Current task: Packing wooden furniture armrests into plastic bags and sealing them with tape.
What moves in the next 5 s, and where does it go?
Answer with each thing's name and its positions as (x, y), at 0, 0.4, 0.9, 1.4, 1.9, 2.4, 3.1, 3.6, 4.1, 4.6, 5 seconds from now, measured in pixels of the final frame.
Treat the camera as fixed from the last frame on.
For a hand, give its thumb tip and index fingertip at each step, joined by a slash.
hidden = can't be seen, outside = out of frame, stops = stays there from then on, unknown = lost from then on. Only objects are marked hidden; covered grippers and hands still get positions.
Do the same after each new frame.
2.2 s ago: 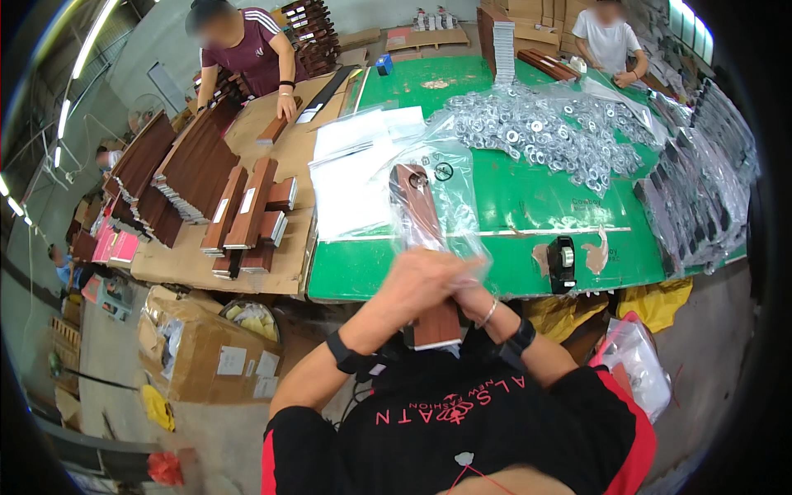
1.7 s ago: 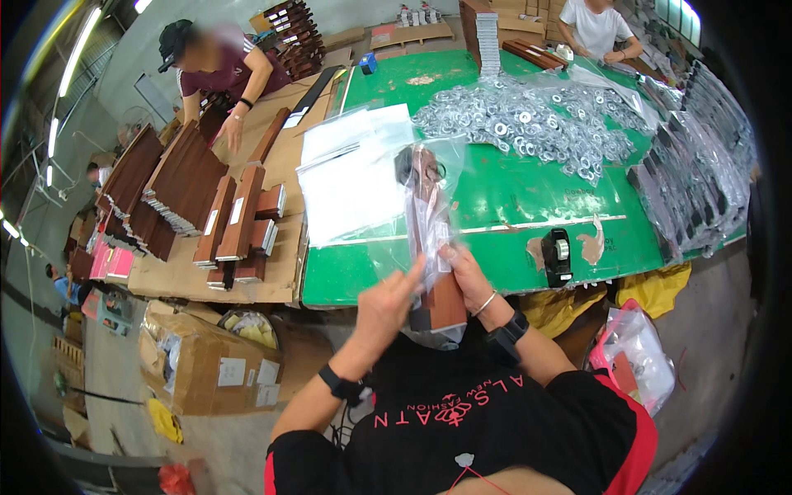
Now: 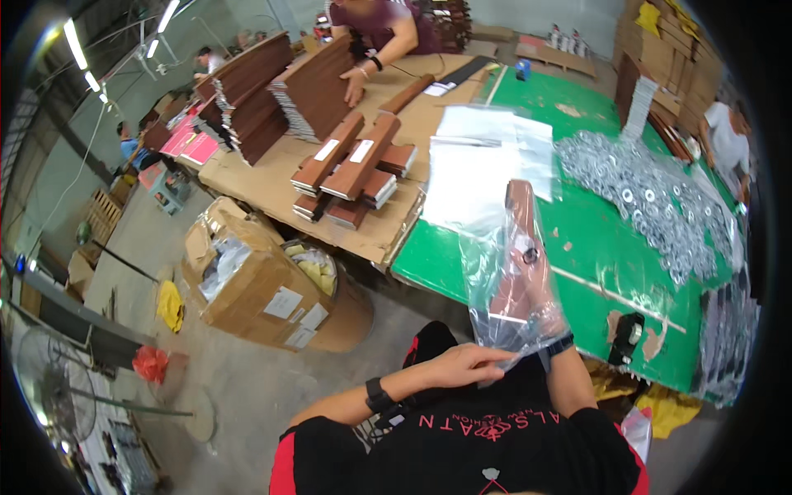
brown wooden armrest set: (517, 254) (508, 255) (497, 240) (525, 255) (524, 235) (524, 235) (507, 257) (478, 232) (484, 238) (492, 237) (478, 237)
clear plastic bag: (510, 270) (512, 270) (501, 261) (522, 285) (519, 276) (536, 272) (537, 236) (513, 238) (502, 260) (516, 262) (519, 262)
left hand: (498, 370)/(515, 356) (463, 240)/(467, 235) (496, 255)/(491, 248) (494, 282)/(480, 265) (438, 294)/(437, 267) (430, 235)/(448, 223) (430, 176)/(433, 188) (433, 235)/(433, 240) (454, 286)/(461, 274) (487, 263)/(492, 243) (529, 280)/(554, 259)
right hand: (509, 257)/(524, 239) (501, 263)/(516, 238) (501, 246)/(501, 227) (525, 320)/(554, 270) (562, 337)/(575, 298) (577, 342)/(583, 330) (655, 205)/(644, 224) (616, 240)/(611, 243) (540, 266)/(550, 242) (589, 244)/(605, 233) (617, 241)/(618, 235)

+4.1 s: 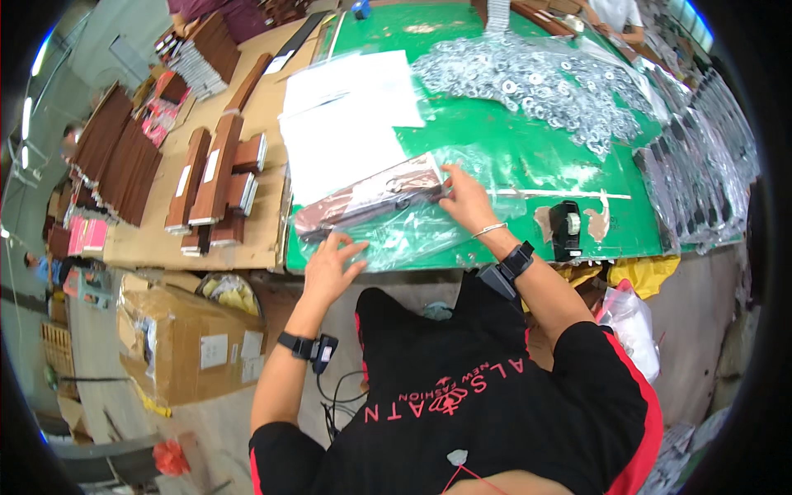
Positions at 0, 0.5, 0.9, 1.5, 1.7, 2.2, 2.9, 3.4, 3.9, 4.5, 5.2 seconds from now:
clear plastic bag: (396, 213) (409, 210) (416, 206) (425, 204) (420, 210) (421, 212) (425, 208) (413, 213) (412, 208) (422, 205) (421, 206)
small packet of metal washers: hidden hidden hidden (531, 102) (543, 154) (478, 191) hidden hidden hidden hidden hidden
left hand: (361, 259)/(363, 243) (381, 223)/(378, 201) (438, 217)/(454, 186) (472, 179)/(502, 143) (488, 178)/(498, 177) (502, 161)/(506, 156) (432, 194)/(440, 184) (457, 197)/(458, 191) (463, 196)/(459, 179) (464, 207)/(467, 175) (463, 208)/(464, 173)
right hand: (442, 199)/(443, 171) (485, 157)/(498, 139) (519, 140)/(518, 134) (528, 104)/(528, 111) (538, 158)/(537, 161) (467, 198)/(466, 198) (501, 151)/(495, 167) (532, 208)/(532, 201) (538, 156)/(533, 143) (466, 139)/(474, 123) (479, 145)/(482, 135)

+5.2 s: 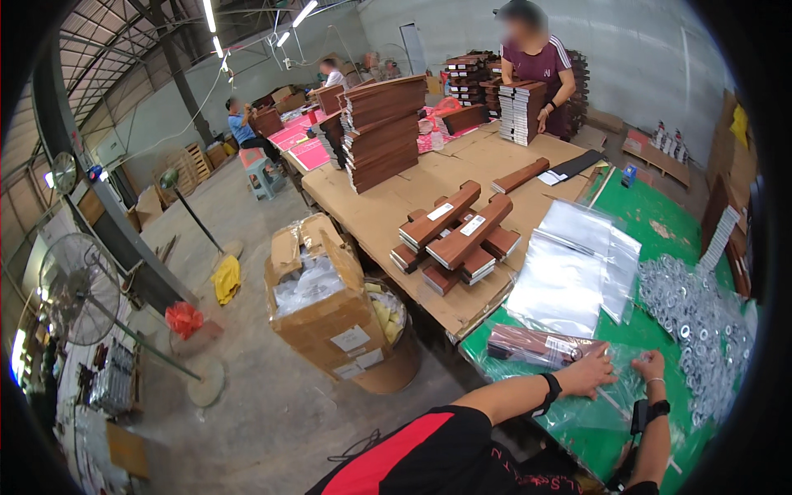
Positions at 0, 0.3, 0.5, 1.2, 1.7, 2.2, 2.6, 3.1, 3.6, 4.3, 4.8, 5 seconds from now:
clear plastic bag: (567, 377) (567, 390) (556, 366) (564, 379) (570, 379) (559, 378) (554, 376) (551, 377) (552, 383) (552, 381) (545, 369) (541, 365)
left hand: (590, 403)/(613, 379) (590, 409)/(618, 385) (586, 396)/(614, 368) (599, 371)/(598, 366) (605, 366)/(605, 362) (599, 303)/(609, 299) (595, 300)/(609, 305) (584, 337)/(596, 343) (581, 358)/(594, 340) (560, 371)/(583, 356) (551, 369)/(564, 364) (550, 370)/(562, 365)
right hand: (636, 363)/(643, 356) (636, 372)/(635, 379) (625, 356)/(628, 361) (628, 361)/(630, 366) (633, 355)/(633, 359) (591, 345)/(593, 345) (565, 361)/(568, 358) (547, 382)/(554, 371) (588, 421)/(603, 416) (585, 414)/(590, 390) (592, 369)/(594, 362) (588, 363)/(592, 356)

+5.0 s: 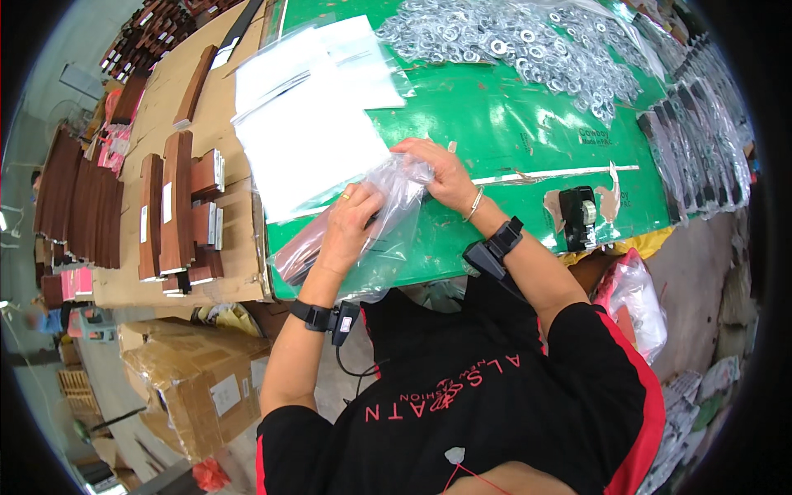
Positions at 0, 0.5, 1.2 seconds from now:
left hand: (378, 219)/(382, 204) (393, 273)/(363, 236) (273, 222)/(271, 218)
right hand: (407, 173)/(404, 162) (422, 169)/(401, 152) (438, 189)/(423, 171)

